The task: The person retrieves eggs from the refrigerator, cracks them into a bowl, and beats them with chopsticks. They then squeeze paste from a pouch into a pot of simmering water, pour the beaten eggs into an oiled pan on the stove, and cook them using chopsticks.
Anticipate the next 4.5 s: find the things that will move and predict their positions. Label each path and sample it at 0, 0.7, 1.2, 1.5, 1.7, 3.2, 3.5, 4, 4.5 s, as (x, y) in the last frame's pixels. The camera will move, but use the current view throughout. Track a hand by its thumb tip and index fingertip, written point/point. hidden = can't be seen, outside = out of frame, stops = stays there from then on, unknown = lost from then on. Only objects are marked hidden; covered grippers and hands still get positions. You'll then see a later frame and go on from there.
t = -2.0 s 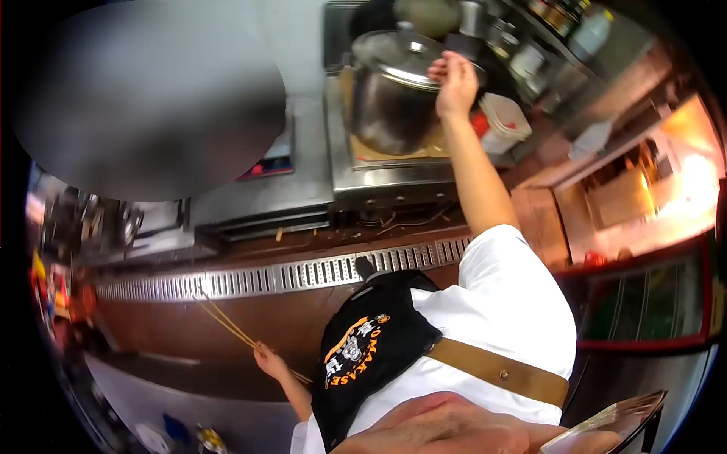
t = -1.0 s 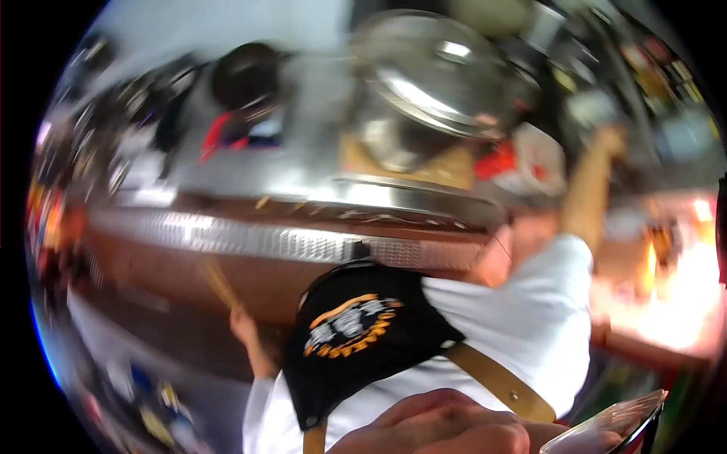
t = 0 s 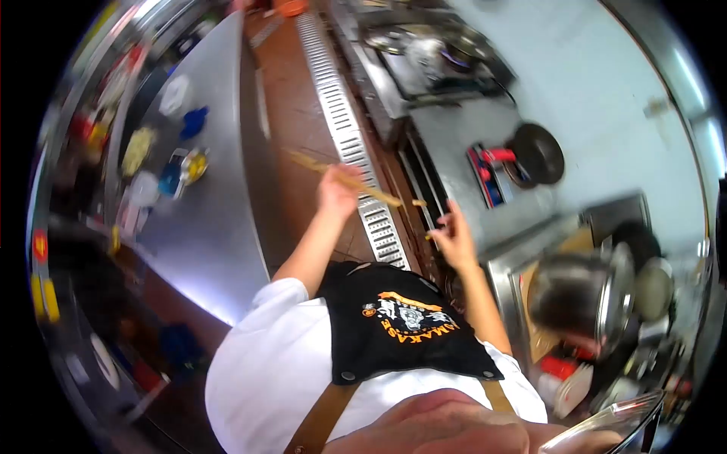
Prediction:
long wooden chopsticks: (344, 179) (290, 193) (266, 222) (274, 204) (284, 197) (293, 181) (297, 187) (290, 183) (286, 178)
small steel bowl of eggs: (194, 166) (194, 166) (249, 267) (263, 266) (269, 261) (278, 259) stops
left hand: (333, 166)/(344, 166) (282, 258)/(284, 254) (263, 303)/(263, 305) (271, 300)/(271, 303) (275, 293)/(273, 297) (282, 288)/(281, 289) stops
right hand: (431, 235)/(449, 203) (296, 180)/(287, 183) (256, 220)/(260, 225) (268, 198)/(270, 206) (278, 186)/(279, 195) (287, 168)/(289, 176) (287, 170)/(291, 178) (283, 171)/(285, 180) (277, 172)/(281, 181)

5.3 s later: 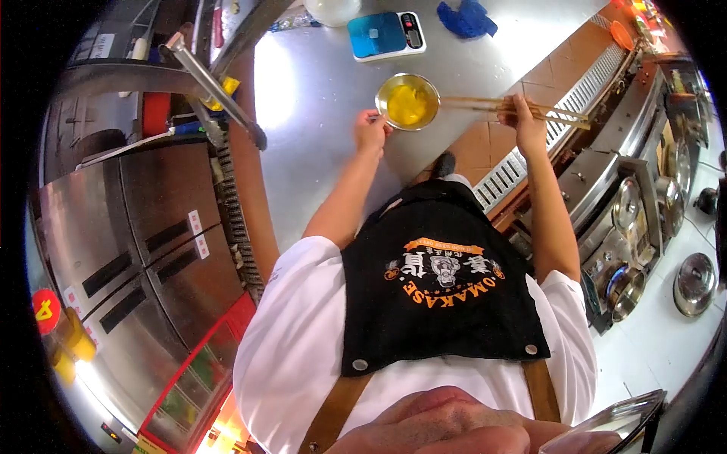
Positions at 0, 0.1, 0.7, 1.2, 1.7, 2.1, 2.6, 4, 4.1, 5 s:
long wooden chopsticks: (511, 108) (519, 105) (517, 106) (523, 110) (526, 133) (505, 150) (490, 162) (629, 346) (623, 359) (628, 328)
blue and clear paste pouch: (293, 23) (293, 23) (293, 23) (293, 23) (293, 23) (291, 22) (289, 22) (658, 223) (671, 256) (674, 330)
left hand: (385, 116)/(380, 113) (385, 116)/(380, 113) (387, 113)/(384, 112) (389, 110)/(385, 110) (383, 111)/(380, 111) (305, 30)/(292, 27) (312, 24)/(299, 18) (640, 199)/(638, 196) (655, 221)/(657, 221) (644, 305)/(642, 304)
right hand: (519, 96)/(507, 100) (527, 93)/(515, 98) (528, 95)/(517, 98) (528, 95)/(518, 101) (555, 130)/(543, 132) (544, 161)/(529, 159) (531, 182)/(521, 178) (634, 344)/(634, 342) (626, 360)/(625, 357) (633, 318)/(630, 317)

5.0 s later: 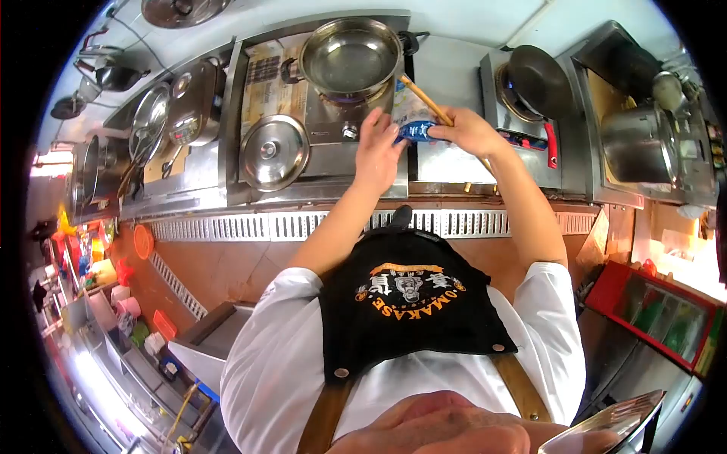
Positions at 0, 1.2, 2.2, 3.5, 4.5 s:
long wooden chopsticks: (449, 123) (408, 50) (390, 61) (281, 172) (395, 96)
blue and clear paste pouch: (415, 117) (361, 51) (345, 54) (182, 271) (246, 101)
left hand: (392, 129)/(384, 113) (360, 59)/(375, 57) (368, 61)/(376, 56) (216, 261)/(218, 265) (255, 123)/(248, 123)
right hand: (431, 136)/(426, 124) (382, 52)/(392, 47) (383, 74)/(389, 73) (261, 183)/(266, 183) (372, 92)/(369, 93)

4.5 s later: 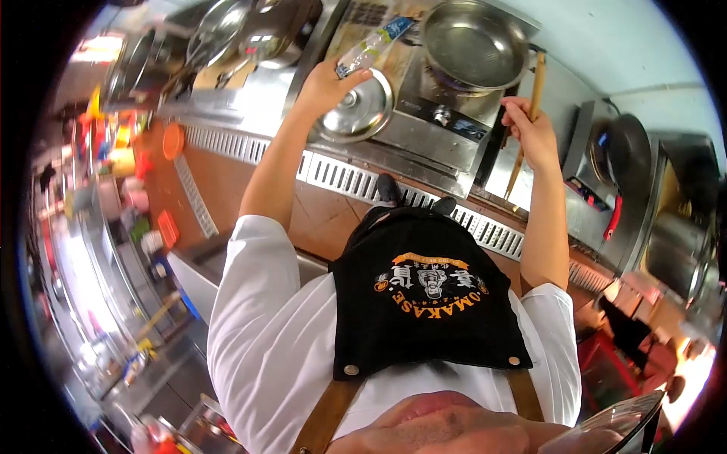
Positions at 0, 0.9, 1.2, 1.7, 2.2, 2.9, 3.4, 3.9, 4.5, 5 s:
long wooden chopsticks: (529, 123) (570, 183) (592, 159) (592, 161) (593, 164) (525, 152) (203, 149) (201, 142) (268, 64) outside
blue and clear paste pouch: (373, 48) (473, 46) (522, 73) (557, 90) (576, 114) (268, 135) (214, 181) (192, 172) (277, 106) (402, 28)
left hand: (369, 75)/(353, 69) (463, 63)/(443, 45) (506, 82)/(495, 56) (545, 102)/(562, 80) (572, 76)/(574, 72) (213, 140)/(232, 125) (173, 183)/(183, 155) (164, 168)/(173, 160) (243, 82)/(246, 77) (392, 16)/(392, 4)
right hand: (510, 106)/(504, 104) (563, 161)/(557, 160) (583, 136)/(581, 132) (564, 114)/(568, 91) (589, 105)/(586, 98) (502, 114)/(496, 112) (197, 173)/(199, 162) (178, 158)/(184, 154) (261, 83)/(267, 69) (409, 12)/(412, 10)

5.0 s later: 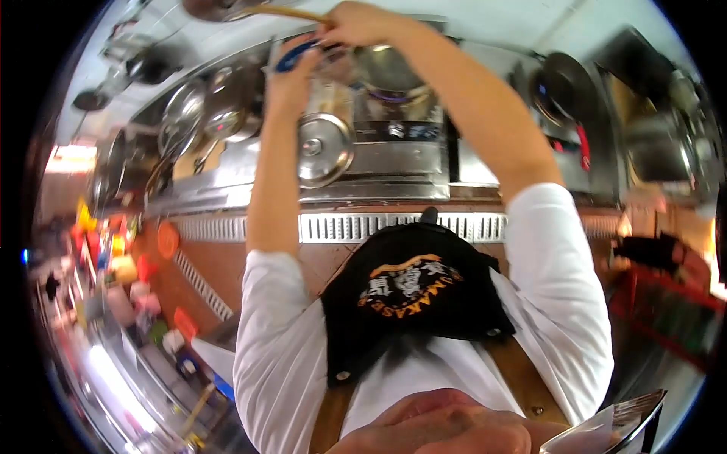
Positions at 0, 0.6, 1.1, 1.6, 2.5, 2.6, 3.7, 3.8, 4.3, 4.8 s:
long wooden chopsticks: (324, 20) (459, 52) (548, 101) (518, 107) (505, 104) (505, 104) (528, 131) (529, 132) (536, 148) (543, 158)
blue and clear paste pouch: (324, 60) (385, 28) (369, 35) (357, 34) (358, 40) (357, 40) (349, 41) (347, 39) (346, 34) (355, 20)
left hand: (313, 54)/(310, 45) (378, 13)/(382, 11) (354, 16)/(357, 27) (340, 12)/(348, 22) (349, 20)/(355, 31) (348, 20)/(353, 30) (340, 23)/(339, 27) (340, 22)/(338, 25) (339, 16)/(335, 18) (351, 1)/(346, 1)
right hand: (324, 46)/(327, 44) outside (570, 107)/(559, 108) (534, 112)/(524, 102) (515, 100)/(502, 95) (515, 102)/(503, 97) (551, 140)/(539, 129) (552, 142)/(540, 132) (562, 161)/(552, 151) (565, 171)/(556, 160)

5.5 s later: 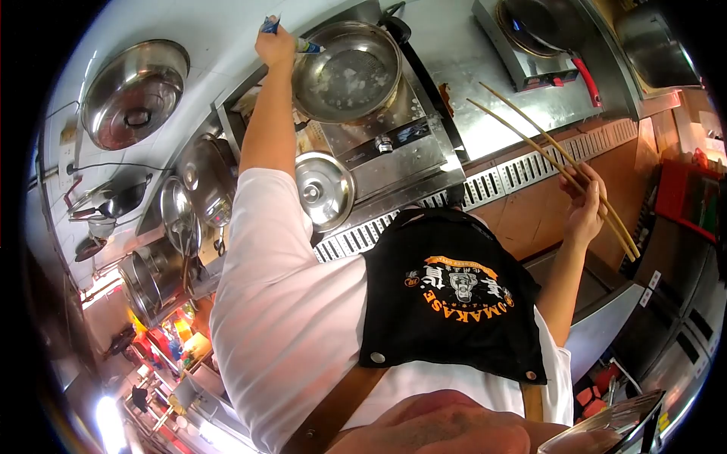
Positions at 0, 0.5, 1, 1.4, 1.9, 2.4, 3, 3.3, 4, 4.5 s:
long wooden chopsticks: (566, 162) (571, 162) (509, 99) (422, 69) (462, 95) (478, 97) (480, 106) (491, 110) (504, 97) (280, 54)
blue and clear paste pouch: (295, 43) (299, 42) (289, 70) (278, 97) (289, 90) (299, 93) (299, 88) (299, 78) (286, 82) (302, 87)
left hand: (276, 18)/(276, 27) (283, 19)/(282, 29) (264, 50)/(274, 65) (252, 78)/(264, 90) (263, 67)/(276, 87) (278, 72)/(284, 79) (276, 61)/(284, 76) (277, 55)/(286, 73) (264, 71)/(279, 72) (289, 72)/(291, 73)
right hand: (596, 181)/(584, 165) (600, 180)/(588, 165) (530, 98)/(517, 90) (414, 59)/(410, 62) (475, 87)/(463, 85) (489, 90)/(476, 88) (494, 99)/(480, 96) (507, 104)/(493, 99) (515, 71)/(499, 64) (278, 83)/(278, 68)

